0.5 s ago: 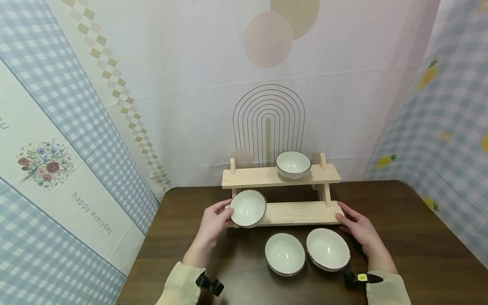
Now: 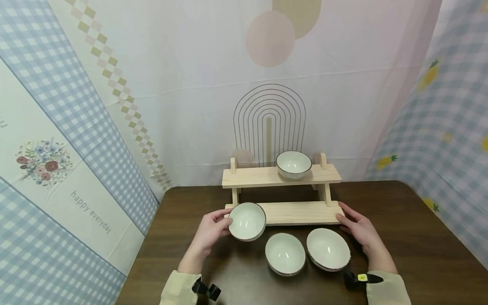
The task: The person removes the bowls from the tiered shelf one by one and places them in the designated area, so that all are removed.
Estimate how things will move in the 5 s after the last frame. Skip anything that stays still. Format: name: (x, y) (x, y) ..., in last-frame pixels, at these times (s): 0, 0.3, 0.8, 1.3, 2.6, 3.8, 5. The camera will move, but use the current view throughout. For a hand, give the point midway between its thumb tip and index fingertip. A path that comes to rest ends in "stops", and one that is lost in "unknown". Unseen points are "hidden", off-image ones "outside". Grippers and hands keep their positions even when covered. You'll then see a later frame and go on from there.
white ceramic bowl with dark rim: (247, 222) (245, 226) (242, 235) (241, 244) (242, 256) (245, 253) (245, 254)
left hand: (236, 214) (234, 217) (234, 221) (236, 228) (240, 237) (243, 235) (243, 232)

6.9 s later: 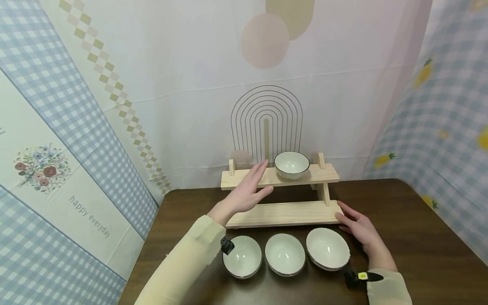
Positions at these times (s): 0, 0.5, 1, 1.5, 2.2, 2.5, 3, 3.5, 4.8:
white ceramic bowl with dark rim: (291, 165) (291, 165) (291, 165) (291, 171) (291, 168) (291, 168) (290, 168) (290, 169) (289, 176)
left hand: (272, 173) (274, 164) (279, 166) (280, 164) (280, 163) (279, 164) (279, 165) (278, 166) (276, 174)
right hand: (338, 206) (339, 213) (339, 216) (338, 214) (337, 210) stops

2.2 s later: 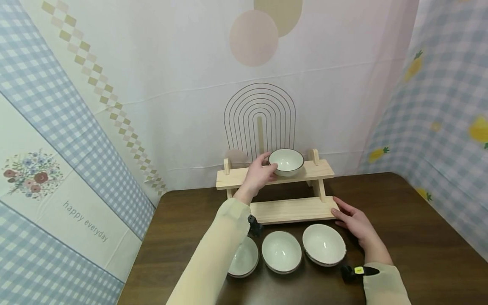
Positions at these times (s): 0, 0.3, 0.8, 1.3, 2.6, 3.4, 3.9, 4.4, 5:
white ceramic bowl with dark rim: (286, 163) (286, 162) (285, 163) (285, 163) (285, 171) (276, 190) (259, 206) (240, 217) (213, 230)
left hand: (275, 158) (274, 159) (274, 160) (273, 162) (272, 170) (262, 187) (248, 200) (229, 211) (203, 223)

